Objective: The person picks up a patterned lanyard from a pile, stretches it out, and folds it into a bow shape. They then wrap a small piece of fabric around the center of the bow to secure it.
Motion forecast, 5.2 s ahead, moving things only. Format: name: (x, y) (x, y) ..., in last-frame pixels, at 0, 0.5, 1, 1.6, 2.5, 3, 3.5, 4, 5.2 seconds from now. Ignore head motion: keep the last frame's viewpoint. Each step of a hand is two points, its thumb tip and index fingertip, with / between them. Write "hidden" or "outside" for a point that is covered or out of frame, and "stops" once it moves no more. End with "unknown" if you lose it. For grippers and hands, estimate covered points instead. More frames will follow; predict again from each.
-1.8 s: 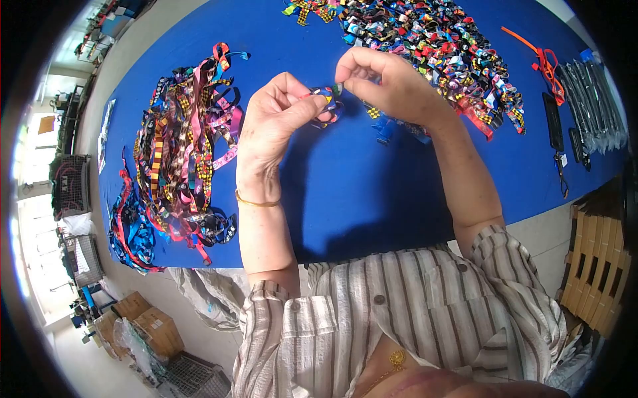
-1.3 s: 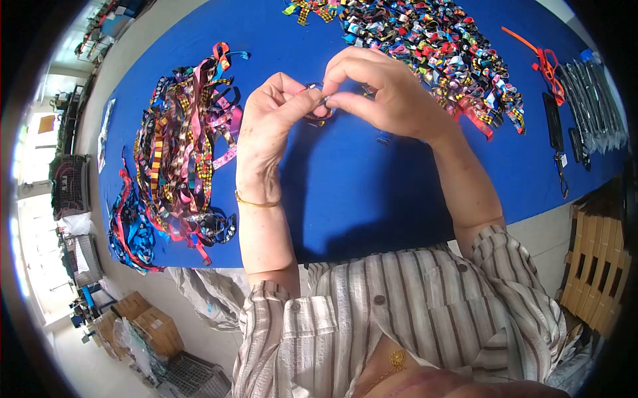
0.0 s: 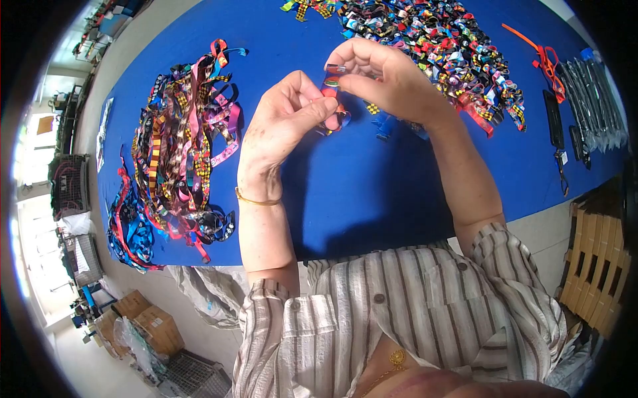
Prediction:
multicolored patterned ribbon bow: (332, 97) (333, 97) (335, 100) (335, 98) (322, 104) (320, 105) (324, 95) (308, 75) (324, 82)
left hand: (334, 99)/(322, 103) (336, 100)/(325, 105) (336, 102)/(326, 106) (337, 102)/(325, 106) (315, 89)/(313, 96) (314, 94)/(304, 97) (324, 101)/(305, 103) (306, 80)/(287, 88) (313, 84)/(300, 93)
right hand: (338, 82)/(331, 72) (341, 83)/(335, 77) (343, 87)/(335, 81) (347, 79)/(339, 73) (332, 79)/(339, 75) (337, 101)/(339, 94) (342, 108)/(324, 81) (333, 81)/(329, 67) (328, 101)/(336, 92)

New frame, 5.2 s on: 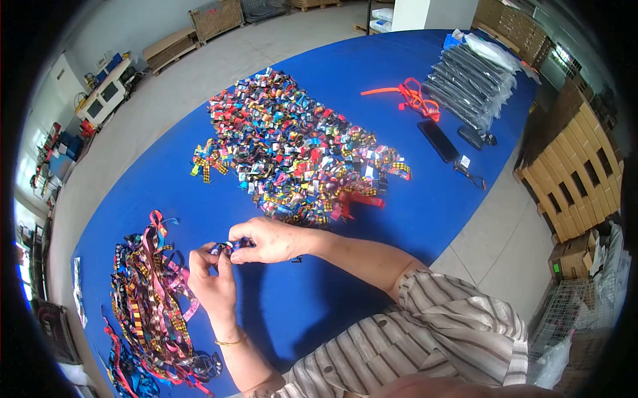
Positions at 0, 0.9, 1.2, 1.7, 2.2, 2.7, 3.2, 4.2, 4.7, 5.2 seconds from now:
multicolored patterned ribbon bow: (228, 248) (231, 250) (231, 242) (222, 231) (225, 255) (225, 240) (221, 245) (229, 251) (232, 251) (237, 258)
left hand: (223, 252)/(217, 261) (230, 252)/(224, 260) (231, 248)/(223, 255) (226, 245)/(221, 244) (209, 256)/(214, 245) (216, 250)/(214, 249) (194, 250)/(201, 243) (220, 251)/(213, 244) (223, 251)/(217, 246) (233, 255)/(225, 248)
right hand: (235, 260)/(240, 250) (231, 237)/(237, 246) (231, 226)/(234, 233) (232, 219)/(232, 218) (228, 235)/(226, 232) (230, 225)/(231, 223) (228, 223)/(232, 223) (232, 241)/(228, 239) (233, 239)/(232, 238) (236, 234)/(235, 233)

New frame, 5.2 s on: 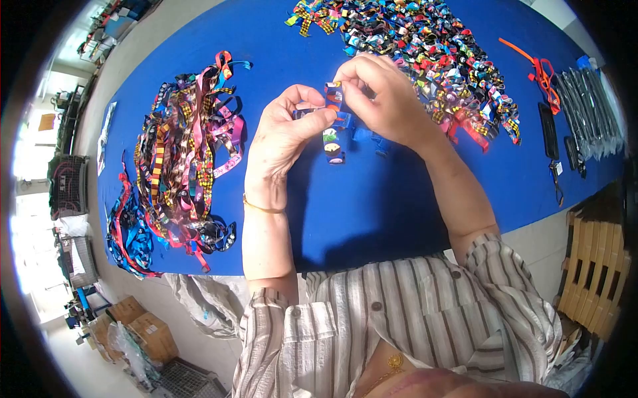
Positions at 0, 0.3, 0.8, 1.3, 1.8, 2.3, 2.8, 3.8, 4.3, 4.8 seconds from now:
multicolored patterned ribbon bow: (333, 117) (328, 111) (316, 106) (320, 103) (325, 95) (326, 97) (332, 102) (344, 108) (325, 98) (327, 94)
left hand: (330, 112)/(321, 100) (327, 110)/(314, 98) (309, 94)/(294, 85) (324, 100)/(306, 80) (307, 84)/(319, 86) (316, 87)/(318, 90) (330, 100)/(324, 97) (339, 94)/(335, 93) (313, 85)/(311, 87) (310, 84)/(307, 92)
right hand: (347, 88)/(348, 85) (346, 80)/(348, 77) (329, 110)/(339, 114) (328, 107)/(330, 104) (332, 94)/(328, 93) (333, 87)/(334, 89) (339, 87)/(343, 91) (342, 73)/(340, 67) (336, 105)/(333, 86) (341, 85)/(325, 65)

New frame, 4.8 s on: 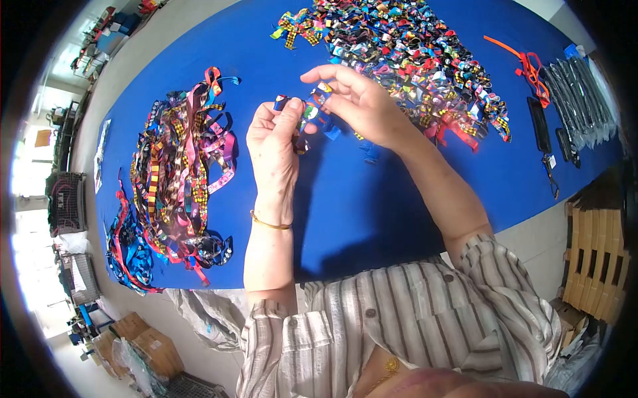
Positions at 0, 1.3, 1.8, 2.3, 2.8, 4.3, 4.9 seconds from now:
multicolored patterned ribbon bow: (310, 108) (313, 110) (308, 110) (313, 113) (319, 116) (306, 95) (309, 88)
left hand: (293, 99)/(291, 108) (299, 107)/(307, 102) (288, 104)/(296, 108) (286, 106)/(294, 104) (302, 119)/(295, 116) (298, 104)/(300, 101) (304, 106)/(303, 89)
right hand: (323, 99)/(306, 80) (329, 97)/(315, 92) (321, 100)/(307, 92) (328, 91)/(314, 90) (333, 91)/(311, 96) (314, 97)/(321, 106) (325, 97)/(329, 88)

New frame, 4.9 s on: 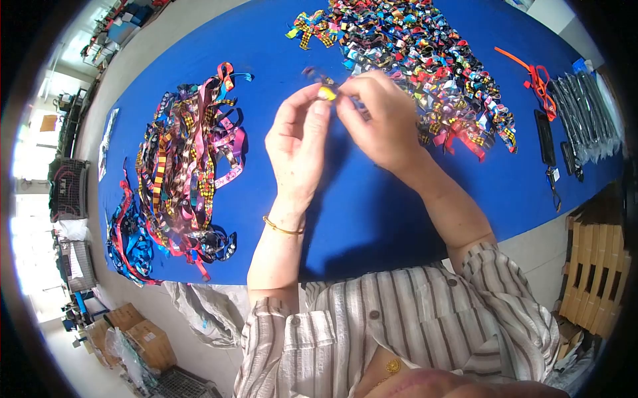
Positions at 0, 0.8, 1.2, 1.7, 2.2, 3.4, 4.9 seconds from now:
multicolored patterned ribbon bow: (327, 89) (329, 103) (344, 120) (341, 138) (308, 152) stops
left hand: (322, 106)/(321, 89) (314, 103)/(318, 103) (342, 118)/(336, 117) (337, 138)/(332, 141) (308, 147)/(298, 149) (305, 166)/(303, 155) (320, 182)/(306, 156)
right hand: (342, 98)/(347, 90) (338, 94)/(340, 94) (337, 100)/(336, 98) (328, 113)/(330, 115) (317, 173)/(316, 166) (331, 196)/(326, 189) (331, 201)/(328, 194)

